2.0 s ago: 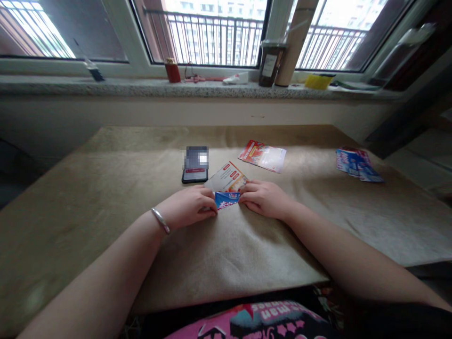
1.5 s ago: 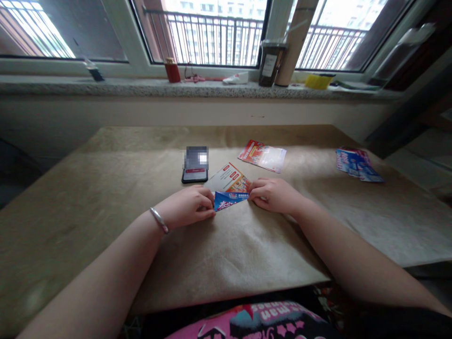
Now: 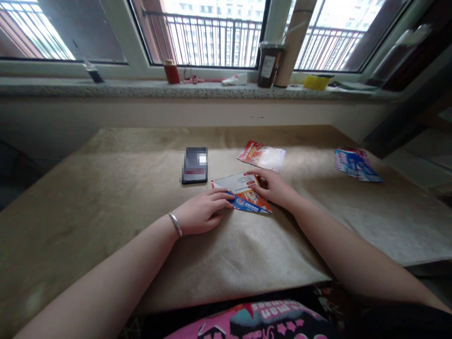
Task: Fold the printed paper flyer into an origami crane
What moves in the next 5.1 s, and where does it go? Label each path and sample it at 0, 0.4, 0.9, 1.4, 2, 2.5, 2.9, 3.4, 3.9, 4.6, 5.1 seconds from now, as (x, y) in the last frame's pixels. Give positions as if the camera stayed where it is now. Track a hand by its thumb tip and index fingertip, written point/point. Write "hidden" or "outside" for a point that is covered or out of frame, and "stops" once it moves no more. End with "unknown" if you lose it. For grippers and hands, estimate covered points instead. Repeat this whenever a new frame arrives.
left hand: (219, 216)/(235, 210) (223, 212)/(235, 207) (225, 214)/(241, 203) (223, 209)/(232, 205) (221, 207)/(230, 198) (224, 213)/(232, 200) (225, 209)/(228, 209) (228, 205)/(223, 207) (229, 204)/(224, 205) (228, 205)/(232, 204) (227, 203)/(237, 201)
right hand: (253, 187)/(246, 174) (252, 187)/(248, 183) (254, 184)/(252, 178) (257, 188)/(248, 185) (250, 207)/(248, 210) (250, 201)/(253, 205) (248, 198)/(253, 198) (245, 192)/(248, 192) (244, 193)/(246, 194) (243, 190)/(246, 190) (249, 189)/(253, 190)

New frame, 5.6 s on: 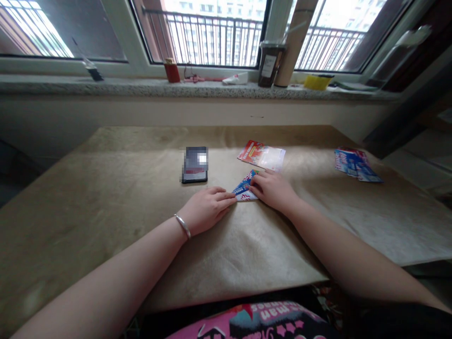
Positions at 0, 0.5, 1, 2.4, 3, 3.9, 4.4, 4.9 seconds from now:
left hand: (230, 207)/(239, 202) (230, 210)/(239, 202) (229, 209)/(236, 203) (225, 206)/(234, 205) (225, 205)/(232, 204) (218, 207)/(229, 206) (216, 205)/(226, 207) (225, 207)/(233, 204)
right hand: (249, 187)/(254, 188) (239, 194)/(243, 194) (241, 193)/(244, 193) (237, 196)/(240, 194) (237, 196)/(240, 194) (238, 197)/(240, 195) (238, 197)/(241, 196) (239, 201)/(237, 201)

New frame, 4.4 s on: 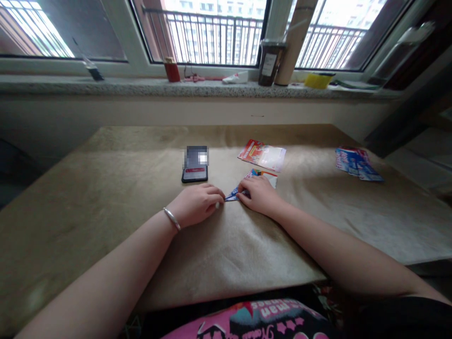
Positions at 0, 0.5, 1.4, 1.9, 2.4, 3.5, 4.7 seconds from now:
red and blue printed paper flyer: (248, 183) (249, 182) (245, 181) (244, 181) (243, 182) (242, 185) (238, 184)
right hand: (237, 195)/(240, 194) (238, 199)/(235, 199) (233, 199)/(231, 201) (235, 200)/(233, 201) (240, 198)/(237, 202) (245, 200)/(241, 203) (239, 198)/(235, 201)

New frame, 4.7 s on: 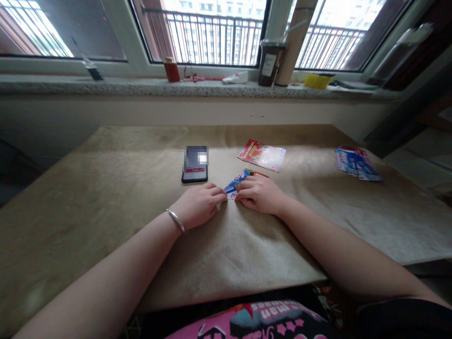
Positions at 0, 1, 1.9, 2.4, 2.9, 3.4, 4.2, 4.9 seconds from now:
left hand: (215, 204)/(227, 202) (225, 208)/(232, 202) (225, 211)/(234, 201) (225, 211)/(234, 201) (226, 211)/(235, 201) (224, 210)/(235, 202) (216, 198)/(228, 194) (216, 208)/(227, 198)
right hand: (240, 199)/(235, 201) (240, 198)/(237, 200) (249, 197)/(244, 202) (254, 197)/(251, 202) (261, 197)/(256, 202) (266, 197)/(264, 202) (251, 194)/(249, 188) (253, 192)/(249, 186)

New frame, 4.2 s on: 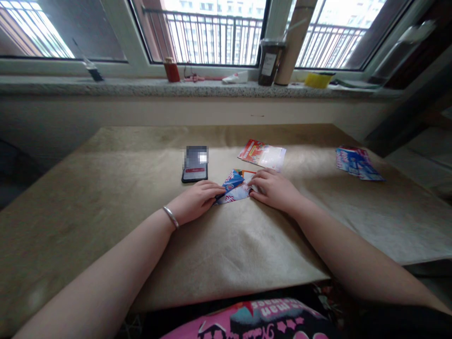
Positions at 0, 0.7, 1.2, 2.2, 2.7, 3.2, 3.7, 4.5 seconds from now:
left hand: (216, 197)/(227, 193) (216, 207)/(226, 197) (217, 207)/(226, 197) (223, 208)/(232, 199) (226, 206)/(237, 200) (226, 203)/(234, 201) (215, 198)/(225, 193) (218, 201)/(224, 192)
right hand: (250, 193)/(249, 187) (252, 191)/(248, 185) (251, 188)/(246, 181) (256, 176)/(252, 187) (250, 192)/(244, 186) (249, 194)/(240, 190) (248, 196)/(241, 195) (254, 201)/(245, 197)

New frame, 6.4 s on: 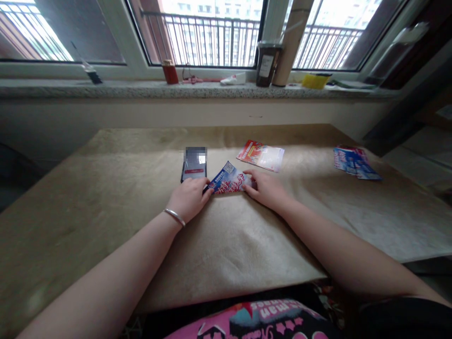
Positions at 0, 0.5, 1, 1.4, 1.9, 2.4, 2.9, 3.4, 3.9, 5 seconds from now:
red and blue printed paper flyer: (230, 181) (229, 182) (227, 182) (230, 182) (232, 181) (230, 186) (229, 190) (226, 190) (223, 185) (225, 186)
left hand: (213, 189)/(209, 186) (216, 187)/(210, 184) (209, 190)/(205, 187) (203, 191)/(208, 187) (207, 188)/(210, 187) (217, 200)/(220, 199) (219, 207)/(218, 210) (222, 218)/(226, 204) (223, 216)/(227, 210) (218, 196)/(214, 199)
right hand: (245, 185)/(244, 173) (241, 187)/(243, 174) (246, 186)/(243, 176) (256, 184)/(246, 177) (254, 186)/(248, 181) (253, 194)/(249, 198) (250, 202)/(247, 202) (247, 201)/(241, 205) (242, 199)/(238, 202) (244, 195)/(239, 194)

